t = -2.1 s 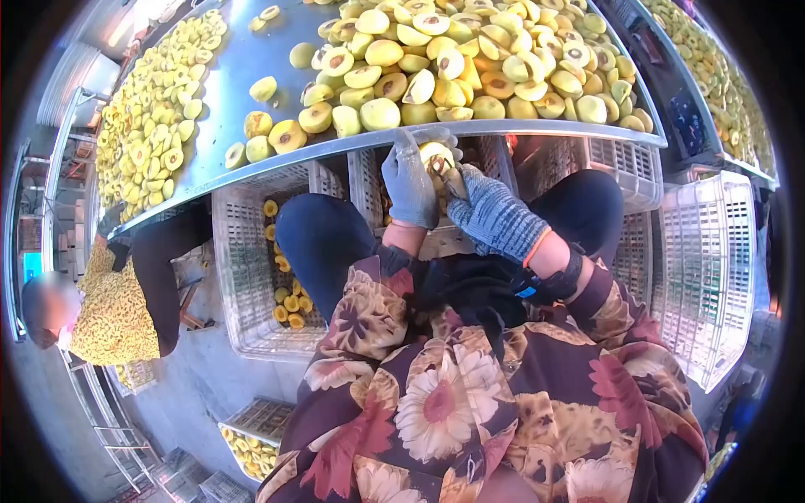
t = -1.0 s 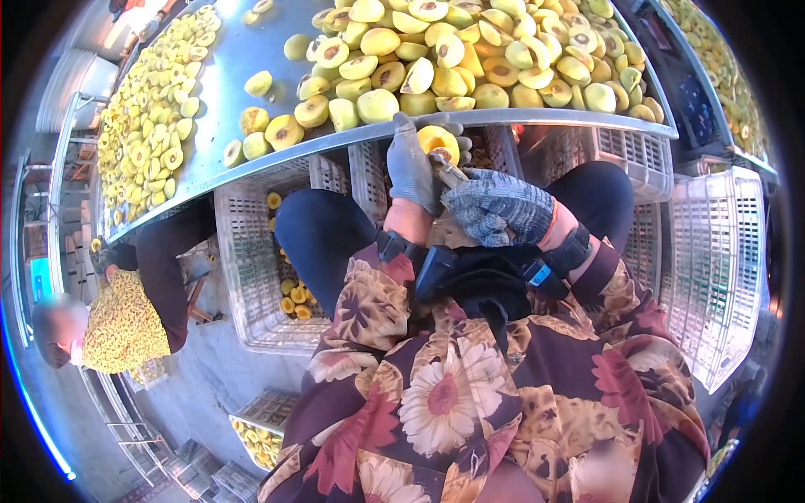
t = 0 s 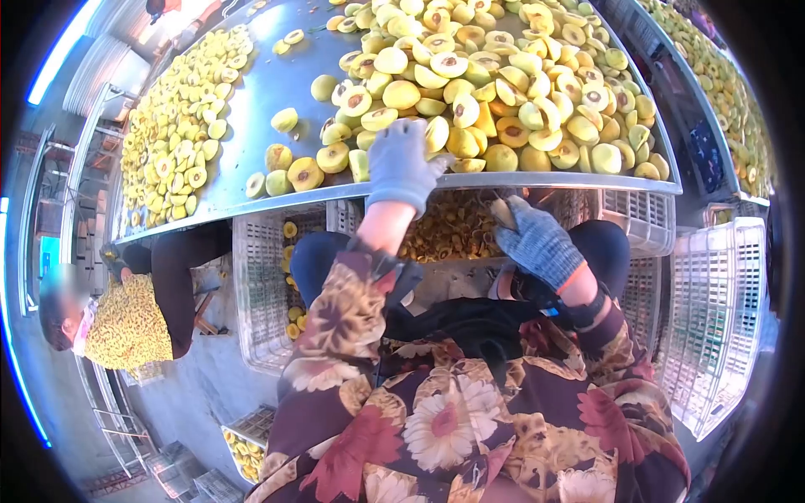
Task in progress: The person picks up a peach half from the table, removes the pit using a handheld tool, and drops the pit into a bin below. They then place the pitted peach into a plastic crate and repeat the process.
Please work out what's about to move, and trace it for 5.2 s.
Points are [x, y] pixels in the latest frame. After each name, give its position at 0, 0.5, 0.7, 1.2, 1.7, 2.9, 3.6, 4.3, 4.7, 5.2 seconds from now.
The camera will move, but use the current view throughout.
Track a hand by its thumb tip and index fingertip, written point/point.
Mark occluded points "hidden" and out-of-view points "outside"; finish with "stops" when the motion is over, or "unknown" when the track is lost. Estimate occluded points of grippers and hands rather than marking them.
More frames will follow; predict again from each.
metal pitting tool: [502, 213] [497, 159] [490, 175] [451, 227] [440, 236] [434, 255] [467, 249] [511, 202] [520, 204] [503, 206]
yellow peach half: [435, 135] [470, 183] [451, 197] [409, 230] [409, 235] [418, 239] [431, 201] [481, 198] [495, 182] [493, 183]
left hand: [442, 156]/[422, 127] [448, 204]/[474, 178] [428, 212]/[409, 149] [434, 224]/[413, 182] [381, 198]/[421, 189] [385, 181]/[413, 195] [378, 151]/[425, 162] [468, 183]/[473, 169] [484, 172]/[491, 154] [482, 171]/[490, 158]
right hand: [497, 228]/[509, 209] [502, 180]/[492, 194] [485, 193]/[470, 198] [447, 248]/[464, 220] [441, 261]/[441, 227] [426, 284]/[428, 280] [464, 279]/[463, 268] [490, 209]/[486, 205] [524, 224]/[532, 203] [506, 226]/[512, 205]

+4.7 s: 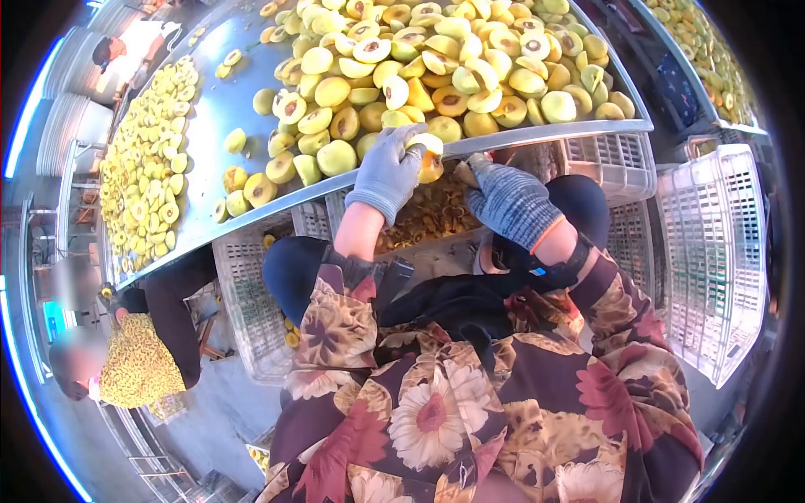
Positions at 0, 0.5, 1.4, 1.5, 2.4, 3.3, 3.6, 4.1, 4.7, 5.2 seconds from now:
metal pitting tool: [464, 174] [449, 179] [398, 72] [387, 70] [387, 216] [384, 224] [382, 233] [381, 223] [434, 227] [467, 227]
yellow peach half: [395, 92] [395, 92] [391, 88] [388, 87] [366, 207] [360, 212] [372, 213] [375, 194] hidden hidden
left hand: [417, 149]/[422, 129] [415, 148]/[423, 134] [268, 233]/[267, 220] [290, 214]/[292, 200] [371, 209]/[358, 185] [327, 207]/[353, 183] [328, 171]/[380, 199] [320, 174]/[373, 173] [242, 246]/[229, 248] [361, 133]/[331, 118]
right hand: [472, 194]/[478, 169] [456, 199]/[459, 176] [385, 88]/[404, 78] [375, 94]/[397, 78] [383, 236]/[396, 208] [386, 247]/[385, 208] [384, 258]/[391, 247] [393, 238]/[391, 247] [441, 242]/[444, 228] [464, 247]/[470, 226]

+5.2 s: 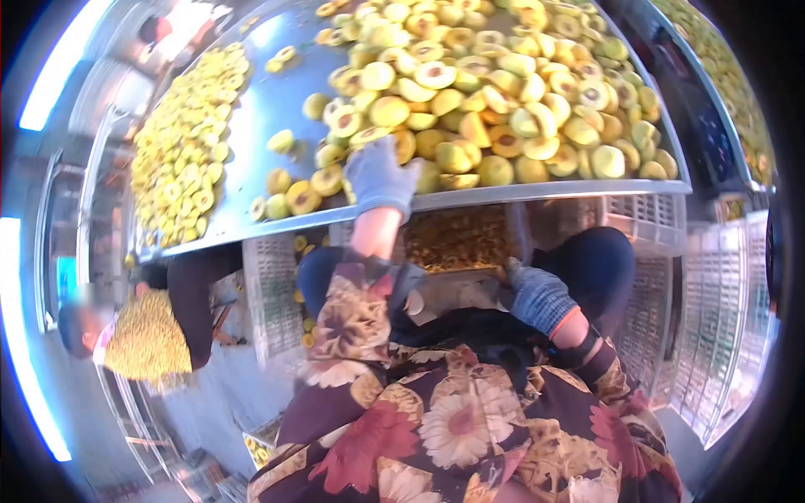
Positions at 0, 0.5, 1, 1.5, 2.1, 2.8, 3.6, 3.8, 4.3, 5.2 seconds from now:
metal pitting tool: [506, 269] [563, 112] [548, 105] [493, 137] [444, 158] [440, 177] [457, 200] [480, 237] [504, 204] [544, 144]
yellow peach half: [540, 119] [542, 116] [518, 116] [417, 142] [422, 146] [420, 159] [441, 162] [432, 181] hidden hidden
left hand: [416, 161]/[389, 141] [482, 149]/[479, 133] [449, 144]/[477, 156] [387, 122]/[428, 118] [408, 127]/[430, 117] [387, 128]/[429, 136] [408, 127]/[451, 131] [434, 164]/[438, 155] [321, 238]/[312, 224] [507, 183]/[515, 181]
right hand: [500, 289]/[508, 269] [545, 124]/[566, 106] [534, 117]/[538, 122] [473, 156]/[487, 139] [439, 177]/[448, 154] [433, 201]/[441, 196] [471, 235]/[457, 236] [487, 248]/[481, 237] [526, 175]/[534, 165] [535, 176]/[545, 134]

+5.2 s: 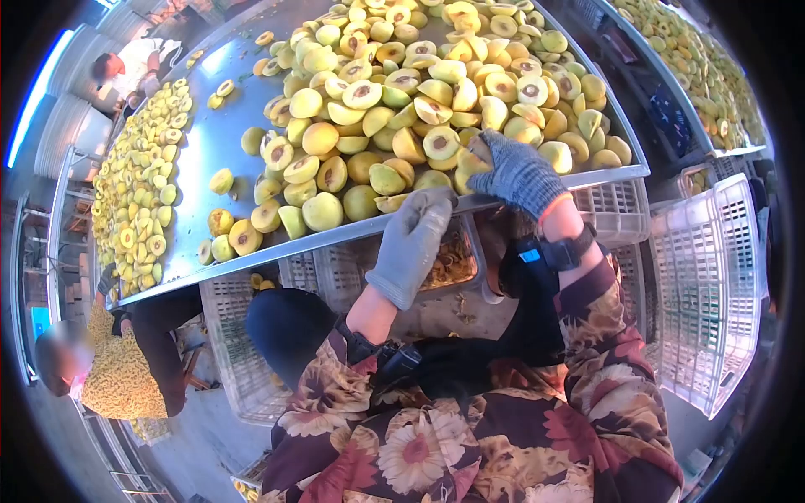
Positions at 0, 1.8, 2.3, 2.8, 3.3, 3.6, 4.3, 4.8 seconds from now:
metal pitting tool: [479, 150] [410, 253] [433, 265] [481, 91] [389, 237] [394, 280] [376, 287] [374, 301]
yellow peach half: [472, 171] [392, 221] [325, 264] hidden hidden hidden hidden hidden
yellow peach half: hidden hidden hidden hidden [382, 282] [352, 276] stops
left hand: [437, 198]/[448, 194] [332, 185]/[405, 193] [282, 251]/[322, 232] [218, 303]/[208, 298] [326, 241]/[385, 232] [368, 290]/[352, 252] [319, 261]/[348, 251] [302, 256]/[358, 257]
right hand: [472, 185]/[480, 139] [438, 300]/[417, 288] [445, 276]/[446, 262] [473, 120]/[494, 110] [386, 273]/[406, 261] [392, 296]/[408, 257] [376, 314]/[377, 282] [371, 329]/[372, 313]

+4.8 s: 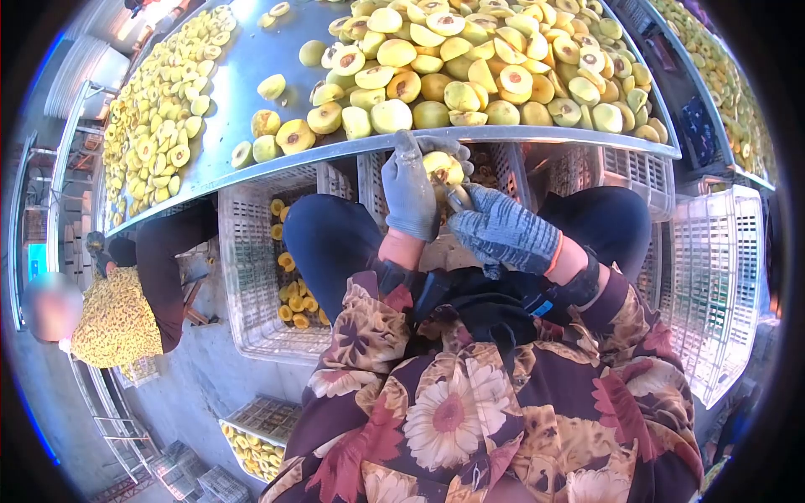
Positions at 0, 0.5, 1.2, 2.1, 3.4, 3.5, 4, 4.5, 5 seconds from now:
metal pitting tool: [457, 196] [456, 194] [467, 194] hidden [483, 170] [506, 163] [470, 176] [449, 188] [451, 195]
yellow peach half: [441, 170] [448, 168] [455, 169] [353, 172] hidden hidden hidden hidden hidden
yellow peach half: hidden hidden hidden hidden [452, 150] [447, 156] [441, 165] [431, 168] [439, 176]
left hand: [395, 133]/[449, 148] [405, 127]/[458, 149] [409, 118]/[471, 151] [351, 154]/[333, 140] [422, 130]/[466, 136] [441, 153]/[462, 140] [459, 167]/[452, 132] [388, 150]/[436, 144] [432, 151]/[452, 151]
right hand: [452, 224]/[450, 210] [453, 219]/[453, 210] [469, 215]/[473, 190] [490, 209]/[487, 202] [484, 175]/[477, 132] [491, 178]/[495, 135] [463, 197]/[476, 180] [447, 214]/[451, 189] [454, 231]/[450, 230]

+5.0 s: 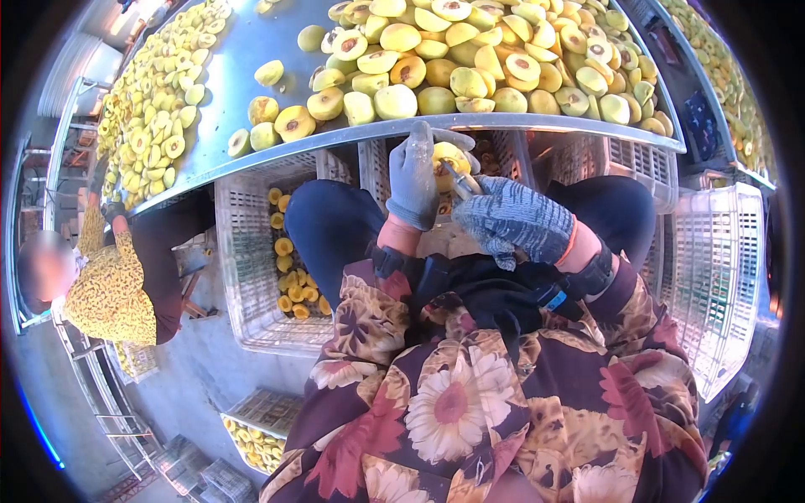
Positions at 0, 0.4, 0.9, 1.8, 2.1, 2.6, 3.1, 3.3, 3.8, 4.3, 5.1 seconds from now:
metal pitting tool: [462, 184] [463, 183] [465, 192] [555, 21] [567, 21] [520, 130] [482, 169] [477, 166] [469, 190] [465, 201] [459, 204]
yellow peach half: hidden hidden hidden [544, 33] [546, 35] [481, 140] [456, 153] [456, 152] [449, 170] [451, 181] [451, 179]
left hand: [442, 137]/[462, 137] [432, 125]/[468, 148] [421, 114]/[470, 131] [311, 147]/[293, 132] [378, 116]/[376, 100] [436, 116]/[480, 99] [455, 143]/[458, 116] [423, 127]/[456, 117] [414, 129]/[446, 142] [412, 128]/[461, 160] [426, 126]/[461, 163]
right hand: [464, 221]/[461, 220] [472, 214]/[464, 224] [483, 213]/[475, 224] [536, 24]/[554, 37] [548, 27]/[556, 38] [489, 152]/[492, 116] [481, 191]/[492, 164] [471, 190]/[479, 160] [471, 217]/[477, 179] [467, 224]/[466, 204] [461, 236]/[458, 228]

